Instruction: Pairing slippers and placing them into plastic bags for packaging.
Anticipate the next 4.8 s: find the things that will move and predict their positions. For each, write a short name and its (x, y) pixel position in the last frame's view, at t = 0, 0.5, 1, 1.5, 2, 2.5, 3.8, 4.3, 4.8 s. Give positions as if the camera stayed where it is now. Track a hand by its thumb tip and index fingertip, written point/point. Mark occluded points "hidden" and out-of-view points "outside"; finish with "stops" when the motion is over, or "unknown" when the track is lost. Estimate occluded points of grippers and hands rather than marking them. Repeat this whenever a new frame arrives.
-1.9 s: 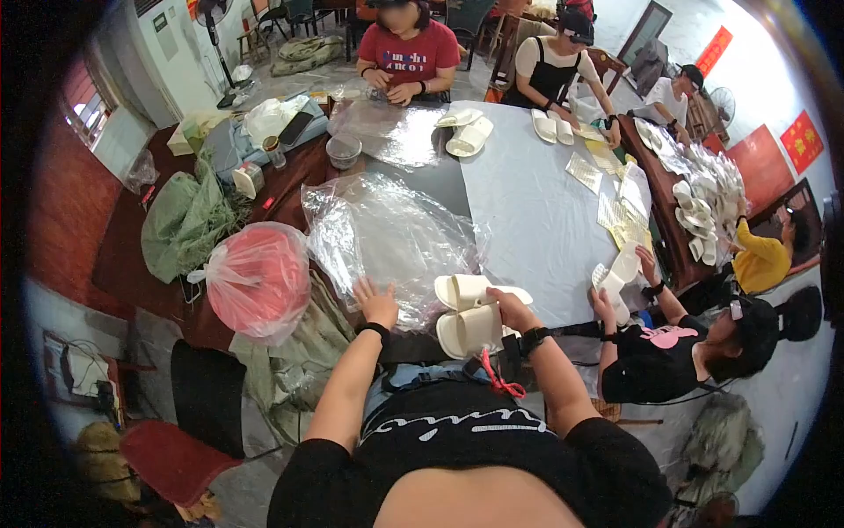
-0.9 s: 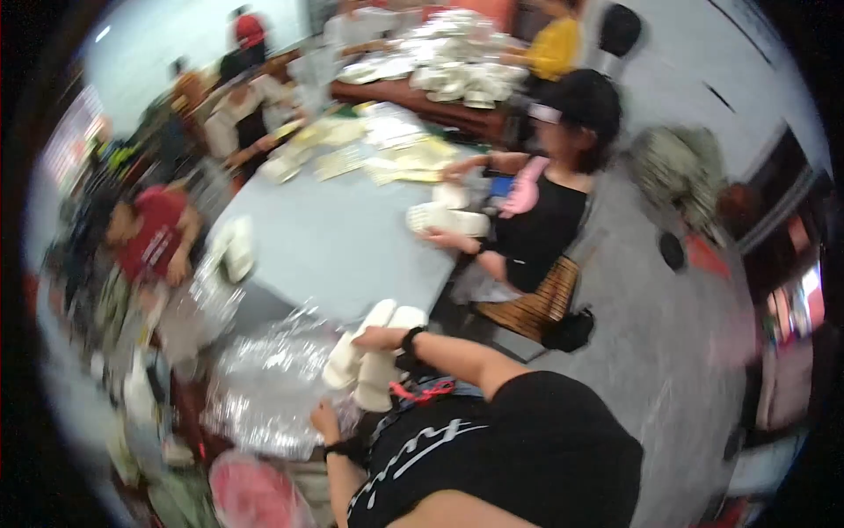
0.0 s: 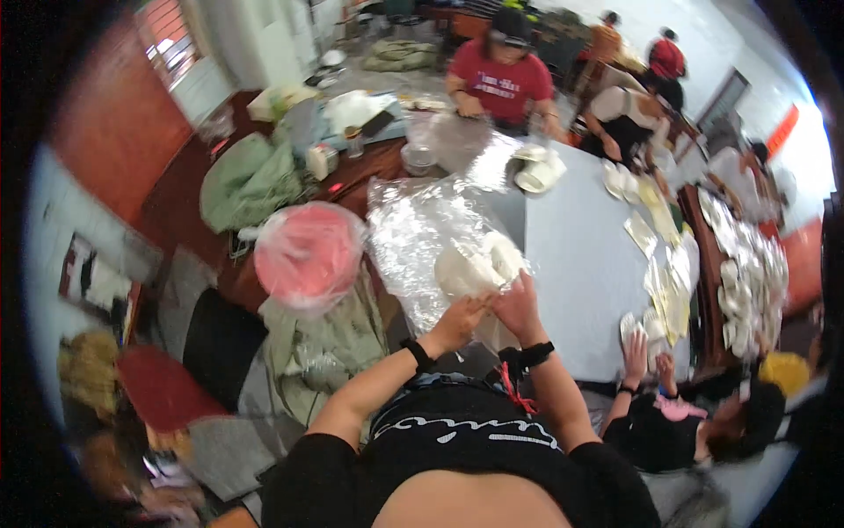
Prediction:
pair of white slippers: (480, 269) (371, 273) (294, 352) (312, 403) hidden hidden hidden hidden hidden
clear plastic bag: (442, 244) (317, 236) (257, 342) (302, 393) hidden hidden hidden hidden hidden
stack of clear plastic bags: (419, 251) (419, 251) (419, 251) (419, 251) (419, 251) (419, 251) (450, 261) (441, 264) (441, 264)
left hand: (473, 318)/(494, 290) (381, 322)/(366, 304) (320, 387)/(279, 375) (280, 410)/(272, 393) (327, 368)/(319, 349) (436, 350)/(438, 325) (426, 349)/(429, 331) (398, 406)/(396, 404) (403, 385)/(397, 387)
right hand: (524, 271)/(497, 268) (420, 248)/(396, 245) (302, 314)/(283, 323) (321, 349)/(312, 366) (383, 287)/(370, 292) (533, 350)/(528, 349) (481, 294)/(500, 280) (471, 411)/(469, 410) (469, 422)/(474, 425)

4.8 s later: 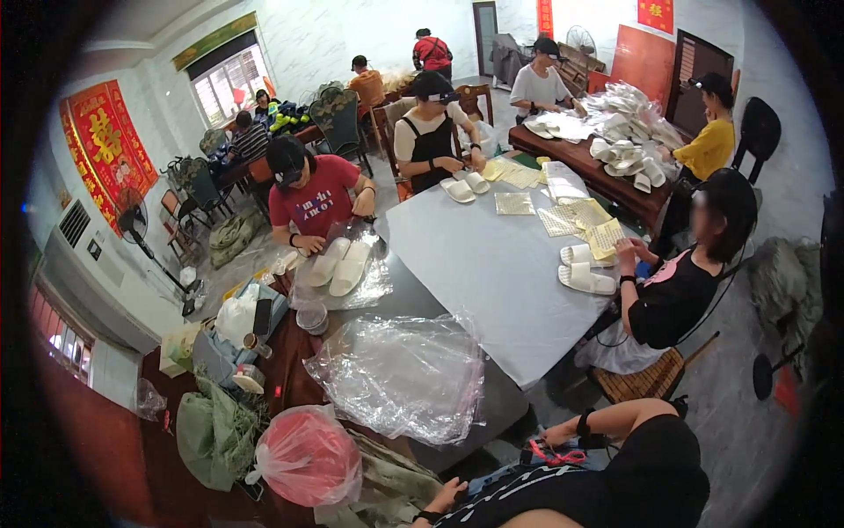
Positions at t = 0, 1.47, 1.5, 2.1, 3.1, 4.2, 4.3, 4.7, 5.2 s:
pair of white slippers: (585, 268) (585, 268) (585, 268) (585, 268) (585, 268) (506, 316) (508, 317) (509, 314) (499, 314)
clear plastic bag: hidden hidden hidden (410, 392) (424, 381) stops
stack of clear plastic bags: (401, 376) (401, 377) (399, 382) (411, 393) (417, 382) stops
left hand: (466, 476)/(464, 480) (380, 437)/(374, 438) (381, 438)/(379, 438) (439, 445)/(428, 426) (453, 432)/(442, 412) (452, 436)/(441, 417) (453, 434)/(445, 416) (454, 426)/(449, 413) (454, 418)/(441, 409)
right hand: (540, 447)/(545, 444) (438, 351)/(441, 316) (437, 352)/(442, 317) (464, 381)/(472, 375) (525, 371)/(538, 360) (498, 334)/(502, 321) (495, 340)/(499, 322) (494, 320)/(497, 298) (495, 314)/(493, 311)

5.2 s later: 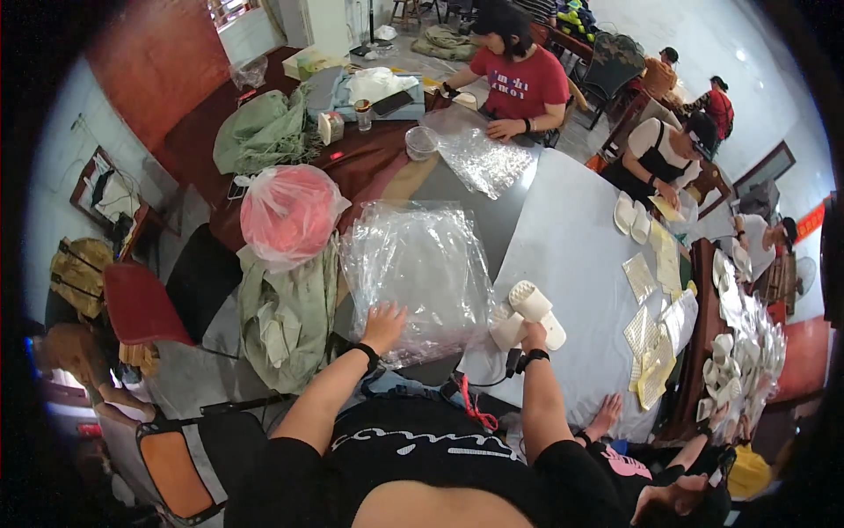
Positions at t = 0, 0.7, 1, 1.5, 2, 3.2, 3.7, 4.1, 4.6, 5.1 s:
pair of white slippers: (526, 321) (469, 327) (455, 291) (263, 303) (252, 346) (275, 326) (275, 326) hidden hidden hidden
clear plastic bag: (417, 279) (415, 273) (420, 278) (270, 300) (249, 346) (275, 326) (275, 326) hidden hidden hidden
green woven sack: (287, 317) (287, 317) (287, 317) (287, 317) (287, 317) (287, 301) (288, 308) (284, 316) (300, 302) (300, 302)
left hand: (401, 323)/(405, 307) (439, 319)/(453, 295) (432, 336)/(450, 321) (296, 321)/(306, 301) (218, 323)/(228, 327) (337, 348)/(342, 346) (297, 360)/(290, 369) (272, 361)/(262, 372) (139, 385)/(246, 458) (76, 396)/outside
right hand: (525, 316)/(527, 313) (486, 321)/(476, 317) (466, 295)/(453, 284) (305, 277)/(306, 278) (324, 326)/(325, 314) (338, 347)/(339, 339) (334, 347)/(335, 339) (338, 338)/(339, 333) (356, 314)/(360, 305) (399, 317)/(405, 310)

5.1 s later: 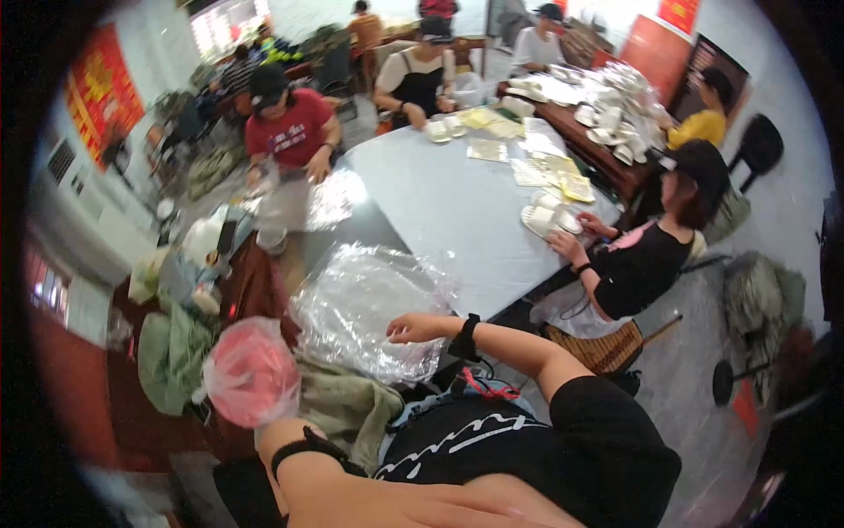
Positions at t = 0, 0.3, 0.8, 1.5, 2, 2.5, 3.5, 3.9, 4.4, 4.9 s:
pair of white slippers: (551, 219) (551, 219) (551, 219) (551, 219) (551, 219) (539, 226) (465, 254) (449, 288) (439, 320) (403, 296)
clear plastic bag: hidden hidden (370, 309) (370, 309) (370, 309) (370, 309) (370, 309) (370, 309) (361, 306) (346, 297)
right hand: (392, 341)/(390, 336) (416, 321)/(416, 319) (458, 299)/(458, 304) (456, 309)/(464, 300) (500, 263)/(511, 260) (537, 230)/(534, 231) (455, 249)/(454, 255) (453, 270)/(448, 279) (437, 302)/(434, 316) (412, 274)/(396, 288)

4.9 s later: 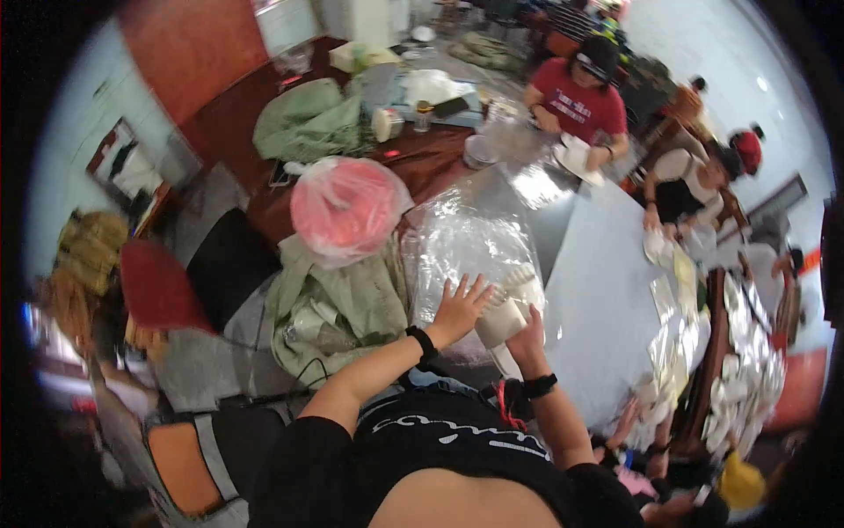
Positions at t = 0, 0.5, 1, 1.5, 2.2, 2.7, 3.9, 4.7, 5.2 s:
pair of white slippers: (509, 312) (503, 293) (389, 323) (328, 341) (315, 314) stops
clear plastic bag: (477, 257) (459, 270) (362, 323) (322, 331) (315, 314) stops
green woven sack: (340, 310) (340, 310) (340, 310) (340, 310) (340, 310) (340, 310) (324, 293) (336, 311) (336, 311)
black chair with orange backrest: hidden (223, 463) (223, 463) (223, 463) (268, 464) (284, 464) (389, 459) hidden hidden
left hand: (478, 308)/(489, 287) (474, 317)/(481, 289) (437, 368)/(431, 342) (307, 310)/(318, 301) (373, 358)/(367, 327) (315, 346)/(327, 346) (271, 336)/(268, 331) (376, 393)/(377, 384) (393, 397)/(391, 396)
right hand: (530, 305)/(510, 298) (519, 285)/(496, 280) (410, 310)/(400, 321) (344, 301)/(326, 314) (423, 507)/(429, 510) (275, 443)/(294, 443) (372, 444)/(379, 440) (446, 408)/(444, 402) (448, 427)/(446, 420)

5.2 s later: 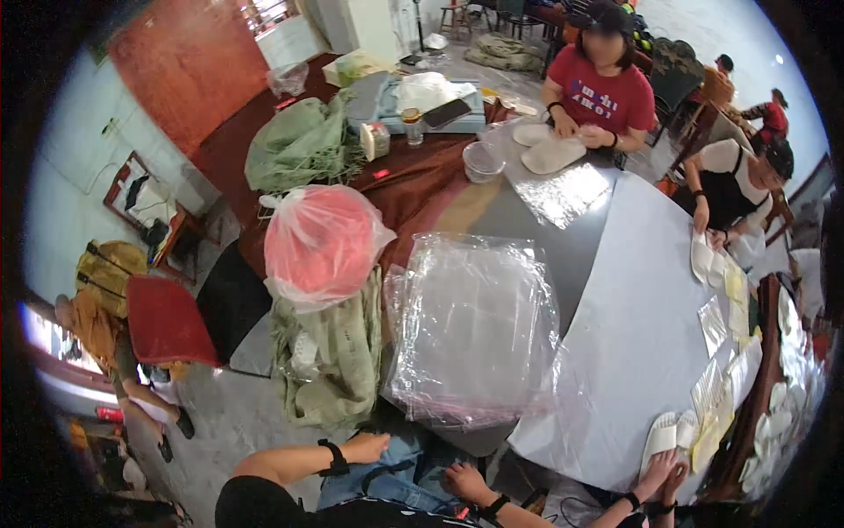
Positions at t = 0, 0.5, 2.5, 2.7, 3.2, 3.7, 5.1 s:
pair of white slippers: (669, 442) (669, 442) (610, 360) (619, 347) (608, 333) (589, 384) (505, 409)
left hand: (384, 451)/(383, 449) (396, 463)/(386, 464) (433, 413)/(440, 398) (450, 402)/(457, 386) (449, 405)/(452, 384) (451, 407)/(459, 391) (438, 389)/(445, 375)
right hand: (448, 482)/(447, 475) (448, 486)/(447, 483) (547, 386)/(565, 379) (597, 364)/(619, 361) (590, 343)/(596, 335) (584, 424)/(577, 419) (507, 462)/(500, 445)

